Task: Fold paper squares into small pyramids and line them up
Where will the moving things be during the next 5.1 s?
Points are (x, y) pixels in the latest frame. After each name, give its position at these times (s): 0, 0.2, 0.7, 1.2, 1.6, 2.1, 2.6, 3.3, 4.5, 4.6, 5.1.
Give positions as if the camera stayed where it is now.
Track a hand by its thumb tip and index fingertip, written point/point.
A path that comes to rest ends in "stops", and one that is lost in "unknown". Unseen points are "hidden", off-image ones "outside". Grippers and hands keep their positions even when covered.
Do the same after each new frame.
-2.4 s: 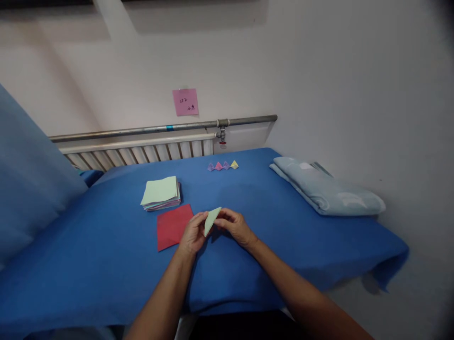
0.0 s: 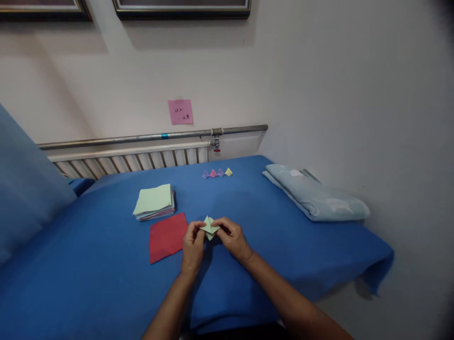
light green folded paper: (209, 228) (209, 229) (213, 234) (218, 229) (217, 230) (216, 247) stops
left hand: (205, 228)/(205, 226) (202, 225)/(203, 224) (215, 233)/(207, 221) (219, 234)/(215, 243) (216, 233)/(214, 243) (202, 245)/(212, 244) (210, 252)/(217, 251) (212, 256)/(217, 249) (210, 244)/(212, 246) stops
right hand: (217, 229)/(210, 227) (217, 233)/(209, 229) (213, 223)/(213, 230) (219, 216)/(218, 223) (218, 220)/(219, 220) (211, 235)/(211, 235) (221, 238)/(218, 240) (221, 254)/(218, 249) (225, 243)/(223, 248) stops

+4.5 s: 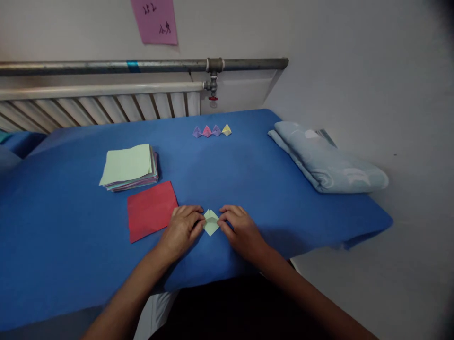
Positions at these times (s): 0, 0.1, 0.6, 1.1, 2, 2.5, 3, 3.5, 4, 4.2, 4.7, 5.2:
light green folded paper: (211, 222) (211, 222) (211, 222) (211, 222) (211, 222) (212, 222) (212, 224) (206, 227) (207, 229) (213, 213) (216, 215) (217, 226)
left hand: (204, 220)/(206, 221) (204, 218)/(205, 221) (204, 217)/(204, 221) (203, 216)/(202, 219) (203, 217)/(207, 211) (199, 229)/(212, 222) (207, 213)/(214, 215) (200, 217)/(204, 216) (201, 227)/(200, 224) (212, 214)/(201, 214) (215, 217)/(217, 217) (212, 226)/(217, 225)
right hand: (221, 219)/(219, 224) (220, 218)/(219, 224) (218, 217)/(220, 223) (218, 216)/(222, 222) (217, 217)/(222, 222) (222, 218)/(224, 219) (230, 217)/(230, 214) (234, 213)/(233, 214) (232, 216)/(230, 217) (222, 221)/(221, 214) (221, 216)/(220, 224) (222, 227)/(216, 226)

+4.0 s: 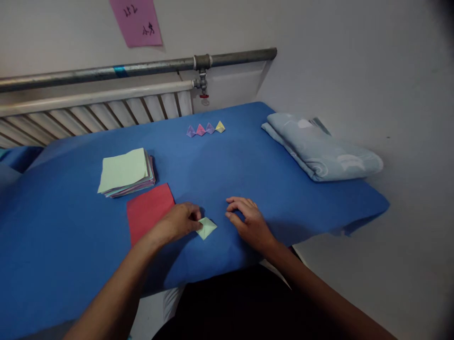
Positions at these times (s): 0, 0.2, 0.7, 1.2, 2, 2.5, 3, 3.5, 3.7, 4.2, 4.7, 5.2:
light green folded paper: (206, 228) (210, 211) (213, 213) (215, 223) (213, 219) stops
left hand: (200, 225)/(198, 223) (208, 213)/(198, 213) (212, 215)/(213, 215) (210, 224)/(215, 223) (206, 227)/(209, 225) (204, 221)/(207, 225) (204, 220)/(206, 224) (206, 221)/(205, 226) (205, 222)/(204, 227) (202, 221)/(201, 221) (211, 223)/(203, 217) (207, 221)/(206, 221)
right hand: (229, 213)/(227, 214) (219, 218)/(217, 211) (217, 214)/(217, 221) (221, 224)/(214, 224) (221, 221)/(219, 224) (219, 217)/(221, 222) stops

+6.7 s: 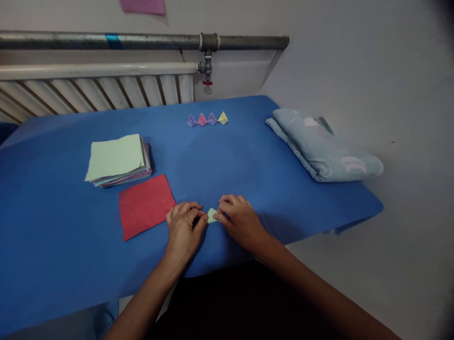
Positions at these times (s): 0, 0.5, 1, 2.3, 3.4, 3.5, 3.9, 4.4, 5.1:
right hand: (215, 213)/(218, 218) (215, 213)/(219, 215) (219, 212)/(225, 208) (208, 219)/(207, 218) (208, 219)/(206, 216) (208, 219)/(206, 216) (205, 219)/(205, 216) (210, 219)/(207, 213) (226, 215)/(221, 211)

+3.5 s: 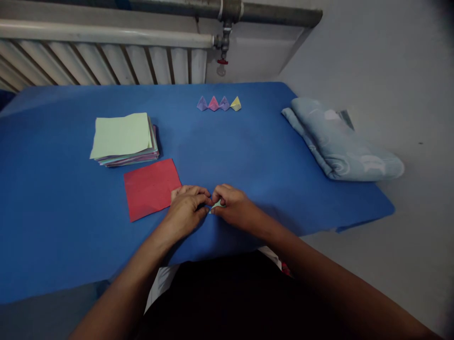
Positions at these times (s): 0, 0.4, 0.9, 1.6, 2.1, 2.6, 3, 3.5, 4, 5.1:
light green folded paper: (216, 206) (217, 203) (216, 205) (221, 205) (222, 205) (222, 205) (225, 204) (226, 201) (222, 196) (222, 198)
left hand: (205, 205)/(213, 205) (205, 205)/(213, 205) (213, 206)/(213, 205) (212, 207)/(212, 204) (216, 215)/(221, 210) (215, 216)/(218, 207) (221, 209)/(220, 207) (220, 202)/(220, 206) (218, 197)/(221, 197) (219, 197)/(220, 195)
right hand: (216, 207)/(214, 204) (213, 207)/(214, 204) (218, 207)/(216, 201) (234, 205)/(230, 200) (234, 204)/(229, 205) (234, 205)/(229, 201) (239, 205)/(233, 202) (234, 199)/(234, 196) (223, 198)/(220, 185) (228, 198)/(223, 195)

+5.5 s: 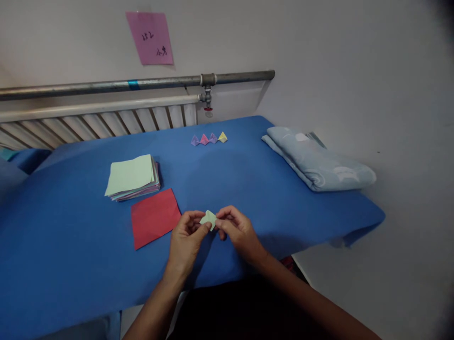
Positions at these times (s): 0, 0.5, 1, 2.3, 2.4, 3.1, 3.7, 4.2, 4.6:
light green folded paper: (209, 220) (212, 223) (216, 226) (211, 230) stops
left hand: (211, 221)/(203, 215) (215, 228)/(212, 233) (216, 231)/(209, 244) (206, 239)/(212, 229) (206, 238)/(211, 228) (206, 233)/(210, 229) (206, 232)/(209, 231) (205, 228)/(206, 230) (206, 226)/(205, 231)
right hand: (217, 220)/(216, 219) (213, 218)/(212, 221) (215, 217)/(216, 224) (217, 239)/(211, 231) (216, 239)/(211, 231) (216, 233)/(211, 231) (216, 230)/(213, 232) (217, 226)/(215, 232) (218, 224)/(218, 230)

